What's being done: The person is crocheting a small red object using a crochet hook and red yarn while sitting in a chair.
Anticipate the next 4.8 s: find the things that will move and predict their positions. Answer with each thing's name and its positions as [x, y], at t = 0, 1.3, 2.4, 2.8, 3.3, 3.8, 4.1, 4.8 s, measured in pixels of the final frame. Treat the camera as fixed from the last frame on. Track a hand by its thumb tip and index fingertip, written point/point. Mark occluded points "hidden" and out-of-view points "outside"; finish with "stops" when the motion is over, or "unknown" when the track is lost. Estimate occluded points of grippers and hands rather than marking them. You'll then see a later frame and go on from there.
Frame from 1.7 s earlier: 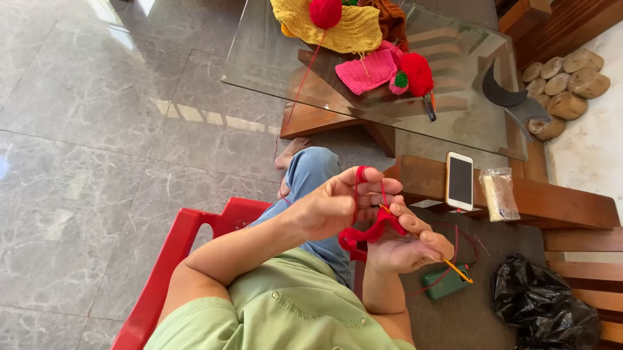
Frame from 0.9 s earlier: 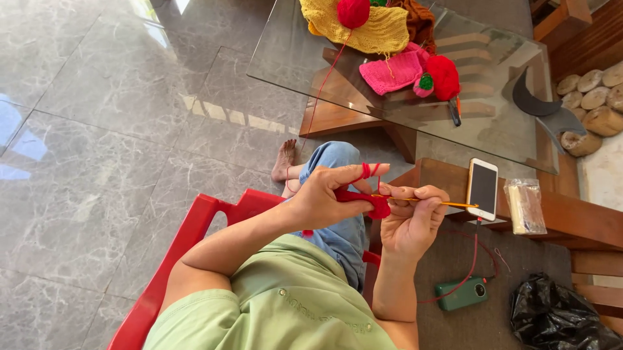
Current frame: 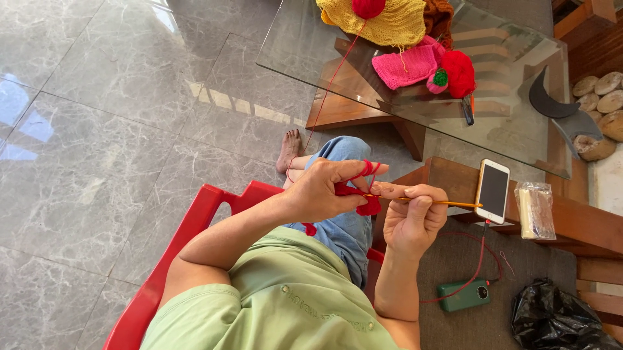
orange crochet hook: [426, 201] [414, 234] [430, 205] [436, 231] [410, 226] [452, 236] [450, 228] [413, 209]
small red crochet piece: [360, 200] [374, 199] [392, 216] [406, 220] [390, 211] [389, 216] [379, 218] [386, 202]
left hand: [370, 202]/[379, 184] [381, 198]/[392, 158] [357, 171]/[356, 178] [405, 222]/[393, 124] [406, 210]/[389, 124] [390, 221]/[386, 124] [386, 217]/[394, 130] [396, 200]/[387, 132]
right hand: [429, 199]/[411, 196] [413, 243]/[410, 220] [442, 205]/[420, 203] [433, 233]/[424, 219] [399, 223]/[406, 213] [457, 244]/[438, 229] [455, 232]/[436, 222] [404, 195]/[400, 194]

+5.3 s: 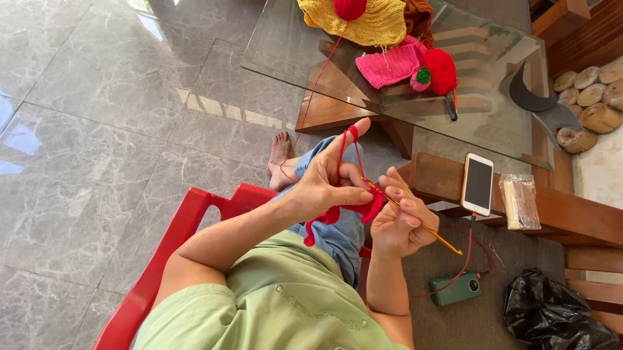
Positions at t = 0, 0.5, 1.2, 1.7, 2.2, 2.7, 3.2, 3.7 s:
orange crochet hook: [413, 217] [428, 226] [420, 224] [417, 212] [380, 212] [417, 195] [420, 198] [418, 202]
small red crochet piece: [364, 205] [336, 214] [335, 213] [363, 212] [358, 196] [366, 198] [361, 197] [360, 198]
left hand: [371, 201]/[361, 123] [353, 210]/[384, 153] [345, 213]/[384, 162] [367, 211]/[378, 146] [379, 200]/[368, 137] [369, 206]/[377, 159] [363, 199]/[376, 160] [358, 197]/[374, 162]
right hand: [416, 224]/[402, 205] [434, 231]/[414, 218] [423, 230]/[405, 217] [424, 217]/[406, 207] [368, 208]/[373, 198] [432, 199]/[411, 193] stops

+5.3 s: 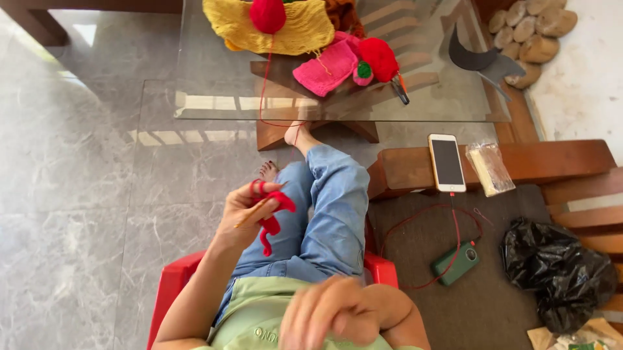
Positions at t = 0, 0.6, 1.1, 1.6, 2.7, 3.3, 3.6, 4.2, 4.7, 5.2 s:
orange crochet hook: [253, 210] [217, 199] [262, 131] [309, 124] [334, 130] [354, 121] [353, 127] [343, 143] [344, 134] [339, 133]
small red crochet piece: [274, 210] [244, 196] [275, 121] [293, 119] [307, 134] [299, 140] [306, 141] [295, 136] [310, 134] [312, 134]
left hand: [277, 201]/[279, 189] [246, 187]/[242, 174] [270, 122]/[268, 111] [290, 132]/[293, 139] [316, 132]/[303, 100] [299, 132]/[302, 102] [304, 135]/[305, 104] [305, 126]/[300, 101] [318, 131]/[309, 95] [320, 130]/[304, 91]

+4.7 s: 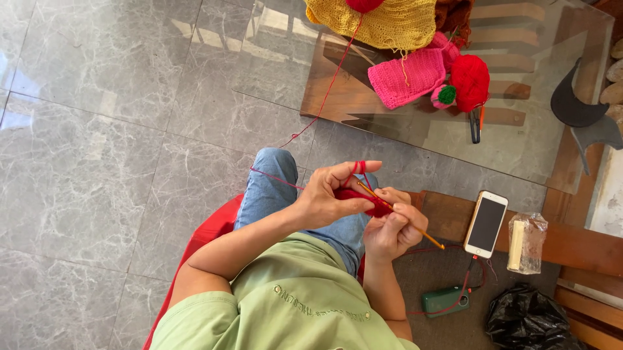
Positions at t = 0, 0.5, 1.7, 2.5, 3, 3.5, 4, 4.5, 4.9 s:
orange crochet hook: [399, 213] [395, 211] [418, 221] [412, 216] [391, 217] [415, 227] [412, 227] [412, 237] [410, 241]
small red crochet piece: [366, 202] [367, 203] [352, 218] [384, 222] [365, 202] [360, 209] [341, 218] [354, 219] [356, 220]
left hand: [375, 209]/[380, 164] [378, 208]/[376, 153] [360, 208]/[378, 179] [360, 226]/[382, 162] [385, 212]/[379, 144] [367, 211]/[374, 147] [352, 216]/[384, 178] [362, 216]/[374, 152] [360, 214]/[375, 152]
right hand: [400, 216]/[393, 209] [390, 214]/[387, 206] [428, 226]/[414, 218] [424, 220]/[409, 215] [383, 216]/[385, 208] [417, 231]/[409, 218] [424, 234]/[412, 224] [414, 239]/[406, 227] [413, 246]/[406, 233]

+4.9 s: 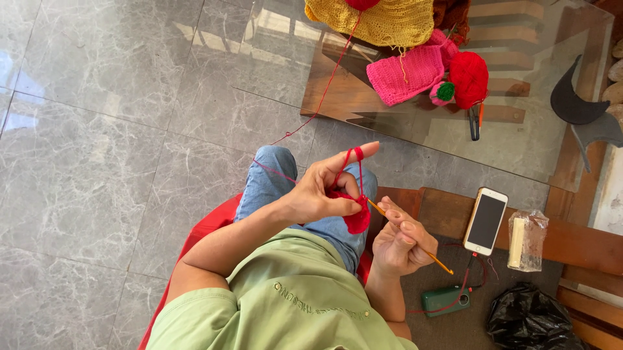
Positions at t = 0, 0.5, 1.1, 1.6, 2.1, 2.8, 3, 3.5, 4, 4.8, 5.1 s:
orange crochet hook: [409, 235] [412, 224] [403, 216] [411, 206] [409, 219] [414, 229] [415, 219] [399, 204] [401, 205] [395, 219] [407, 213]
small red crochet piece: [354, 213] [342, 210] [373, 207] [354, 197] [351, 197] [360, 204] [358, 205] [368, 202] [374, 211] [373, 208] [377, 215]
left hand: [359, 208]/[373, 146] [355, 202]/[377, 164] [381, 214]/[386, 161] [366, 200]/[377, 168] [359, 196]/[368, 178] [368, 204]/[376, 163] [362, 203]/[373, 166] [376, 210]/[381, 168] [363, 217]/[383, 184] [380, 209]/[387, 158] [375, 214]/[387, 169]
right hand: [411, 240]/[404, 227] [424, 232]/[413, 220] [407, 214]/[401, 208] [426, 210]/[413, 202] [409, 213]/[396, 205] [424, 235]/[410, 221] [428, 227]/[414, 217] [407, 208]/[396, 202] [416, 203]/[400, 201] [389, 219]/[393, 210] [417, 220]/[406, 209]

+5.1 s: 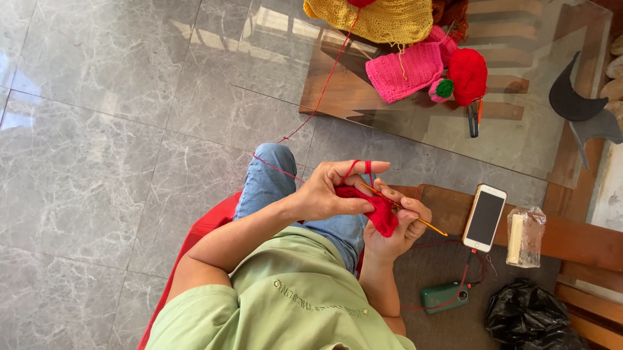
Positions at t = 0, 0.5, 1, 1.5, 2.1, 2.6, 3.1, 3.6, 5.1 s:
orange crochet hook: [405, 209] [408, 213] [416, 219] [412, 215] [395, 216] [382, 217] [397, 214] [413, 218] [407, 199]
small red crochet piece: [376, 211] [363, 209] [358, 214] [362, 213] [367, 209] [358, 196] [362, 208] [358, 205] [355, 193]
left hand: [374, 210]/[386, 165] [362, 201]/[384, 172] [356, 205]/[384, 179] [360, 201]/[379, 173] [370, 197]/[379, 166] [374, 204]/[379, 165] [369, 211]/[378, 167] [365, 206]/[373, 163] [362, 198]/[369, 177]
right hand: [415, 216]/[404, 205] [421, 220]/[409, 210] [431, 224]/[417, 213] [426, 218]/[412, 209] [398, 220]/[388, 207] [377, 213]/[377, 203] [411, 222]/[399, 208] [424, 223]/[413, 209] [422, 201]/[409, 192]

